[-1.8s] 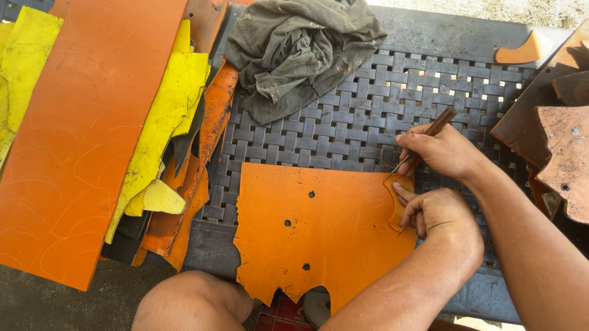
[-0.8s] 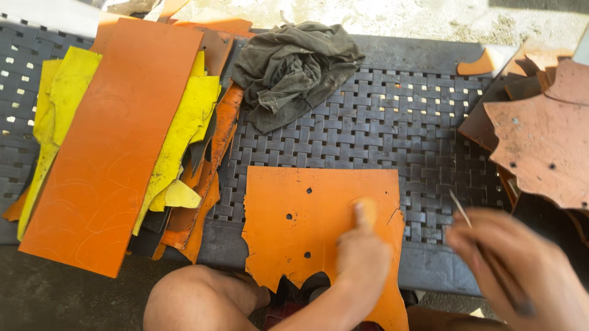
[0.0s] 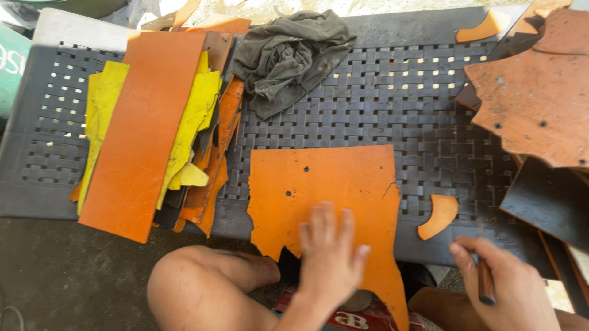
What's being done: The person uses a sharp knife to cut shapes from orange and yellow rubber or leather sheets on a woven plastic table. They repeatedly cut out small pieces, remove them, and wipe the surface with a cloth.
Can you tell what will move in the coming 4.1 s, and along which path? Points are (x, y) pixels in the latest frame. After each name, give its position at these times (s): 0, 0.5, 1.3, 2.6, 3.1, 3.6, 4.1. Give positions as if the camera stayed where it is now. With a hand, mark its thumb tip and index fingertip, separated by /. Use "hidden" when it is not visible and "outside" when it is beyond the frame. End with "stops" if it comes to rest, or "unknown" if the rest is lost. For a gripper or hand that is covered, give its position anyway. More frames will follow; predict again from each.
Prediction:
wooden-handled awl: (484, 274) (449, 200) (359, 197) (337, 197) stops
jagged orange sheet with three holes: (329, 207) (328, 205) (376, 164) stops
small curved orange template: (441, 216) (433, 211) (333, 203) (313, 183) stops
left hand: (365, 248)/(341, 209) (288, 256)/(256, 243) (297, 218)/(296, 209) (304, 198)/(304, 177) (295, 197)/(303, 178) (294, 197)/(304, 180) (303, 196)/(303, 180)
right hand: (452, 254)/(459, 249) (413, 226)/(445, 202) (339, 192)/(352, 194) (311, 217)/(334, 203) (312, 217)/(334, 203) (317, 215)/(334, 202) (318, 215)/(334, 202)

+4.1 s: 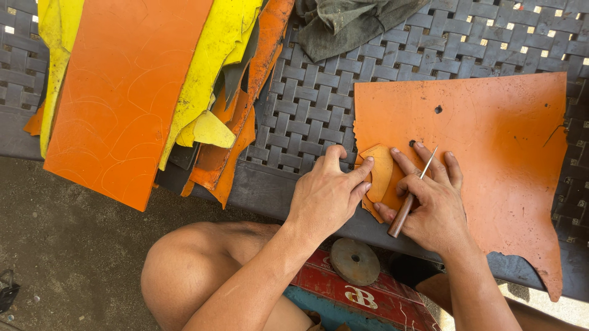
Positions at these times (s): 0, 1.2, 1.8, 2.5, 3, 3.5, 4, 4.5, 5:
wooden-handled awl: (410, 196) (411, 197) (410, 195) (455, 117) (450, 145) (434, 274) (384, 270) (467, 270) (395, 151)
small curved orange template: (379, 171) (382, 167) (383, 166) (382, 167) (383, 166) (382, 169) (380, 175) (379, 181) (378, 186)
left hand: (368, 187)/(369, 164) (369, 195)/(375, 166) (369, 196)/(376, 165) (361, 200)/(376, 166) (362, 197)/(375, 167) (366, 191)/(369, 176) (389, 180)/(388, 182) (381, 193)/(387, 190) (403, 192)/(400, 189)
right hand: (377, 210)/(403, 199) (377, 211)/(405, 199) (376, 211)/(404, 198) (425, 104)/(409, 130) (419, 128)/(403, 143) (415, 229)/(397, 228) (372, 244)/(375, 224) (454, 230)/(445, 213) (361, 163)/(374, 181)

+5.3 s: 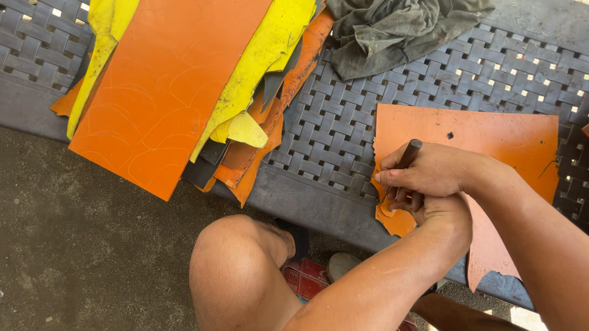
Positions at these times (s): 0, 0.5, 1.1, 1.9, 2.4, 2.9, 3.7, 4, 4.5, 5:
wooden-handled awl: (404, 163) (378, 174) (395, 161) (373, 184) (422, 130) (455, 124) (496, 230) (465, 244) (443, 235) (441, 233)
small curved orange template: (387, 198) (390, 208) (390, 200) (391, 206) (391, 191) (387, 191) (394, 217) (406, 203) (420, 195) (419, 194)
left hand: (409, 208)/(407, 204) (411, 205)/(409, 199) (412, 201)/(409, 193) (413, 197)/(408, 186) (404, 193)/(399, 177) (398, 195)/(393, 177) (373, 201)/(388, 190) (397, 223)/(395, 196) (410, 214)/(419, 194) (408, 212)/(417, 191)
right hand: (373, 176)/(393, 195) (368, 192)/(384, 195) (370, 178)/(388, 184) (371, 187)/(370, 179) (399, 132)/(401, 150) (436, 133)/(447, 147) (484, 205)/(480, 201) (431, 228)/(445, 211) (415, 227)/(426, 211) (414, 225)/(424, 212)

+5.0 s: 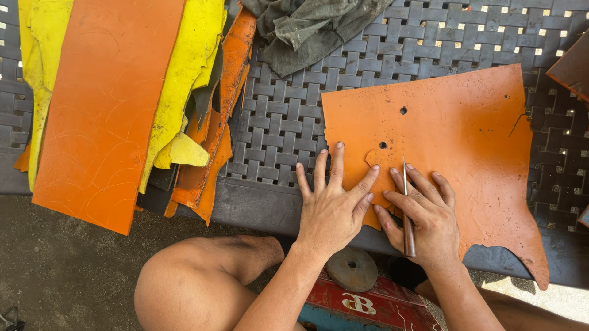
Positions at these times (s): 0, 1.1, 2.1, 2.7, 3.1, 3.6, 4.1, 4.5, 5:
wooden-handled awl: (408, 211) (405, 208) (404, 209) (404, 208) (451, 205) (439, 166) (423, 233) (434, 261) (443, 169)
left hand: (372, 196)/(379, 172) (358, 190)/(375, 170) (359, 188)/(375, 171) (373, 193)/(375, 169) (362, 198)/(368, 165) (359, 198)/(371, 166) (358, 195)/(370, 165) (362, 196)/(366, 168) (362, 192)/(371, 162)
right hand: (380, 207)/(386, 193) (379, 206)/(386, 191) (375, 206)/(384, 192) (377, 204)/(384, 190) (415, 175)/(406, 165) (414, 152)/(401, 158) (404, 209)/(401, 200) (415, 232)/(407, 227) (422, 151)/(407, 161)

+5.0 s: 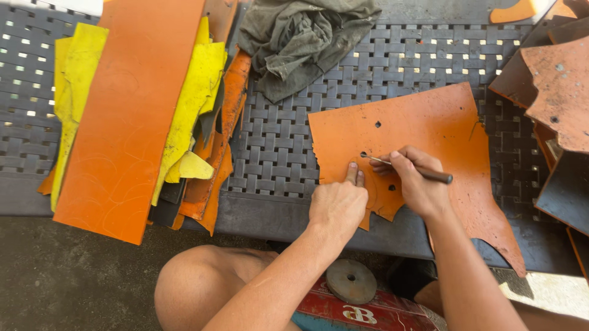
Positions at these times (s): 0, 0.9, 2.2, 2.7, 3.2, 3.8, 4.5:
wooden-handled awl: (414, 170) (384, 262) (364, 145) (353, 156) (334, 185) (348, 121) (393, 109)
small curved orange template: (365, 182) (366, 180) (357, 192) (360, 194) (360, 198) (361, 186) (360, 186)
left hand: (349, 195)/(355, 170) (349, 192)/(357, 169) (381, 196)/(380, 193) (382, 199)/(381, 195) (384, 200)/(382, 195) (375, 195)/(370, 178) (378, 194)/(368, 179)
right hand: (395, 156)/(385, 166) (375, 232)/(374, 229) (336, 159)/(348, 171) (329, 174)/(352, 184) (331, 181)/(328, 176) (330, 139)/(350, 148) (373, 114)/(376, 124)

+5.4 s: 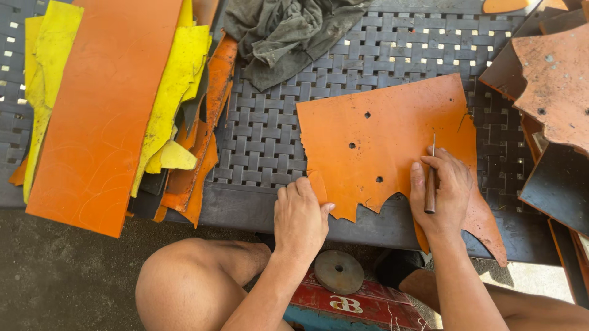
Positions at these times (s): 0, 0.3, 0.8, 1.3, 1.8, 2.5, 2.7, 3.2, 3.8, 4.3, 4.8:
wooden-handled awl: (431, 179) (434, 177) (441, 175) (420, 187) (419, 186) (417, 186) (416, 185) (416, 184) (416, 184) (415, 187) (414, 189)
small curved orange template: (318, 187) (353, 191) (368, 167) (385, 160) (384, 160) stops
left hand: (330, 204)/(308, 187) (343, 191)/(350, 187) (368, 191)/(359, 167) (381, 186)/(376, 160) (379, 185)/(375, 161) (378, 184)/(374, 160) (378, 184)/(373, 159) (377, 184)/(373, 159) (376, 183)/(373, 158) (362, 181)/(370, 155) (379, 178)/(376, 157)
right hand: (416, 167)/(424, 160) (422, 164)/(426, 158) (421, 160)/(423, 152) (396, 188)/(396, 169) (389, 189)/(396, 171) (387, 190)/(394, 171) (387, 190)/(395, 170) (388, 189)/(395, 170) (386, 188)/(395, 170) (399, 194)/(394, 173) (399, 201)/(392, 176)

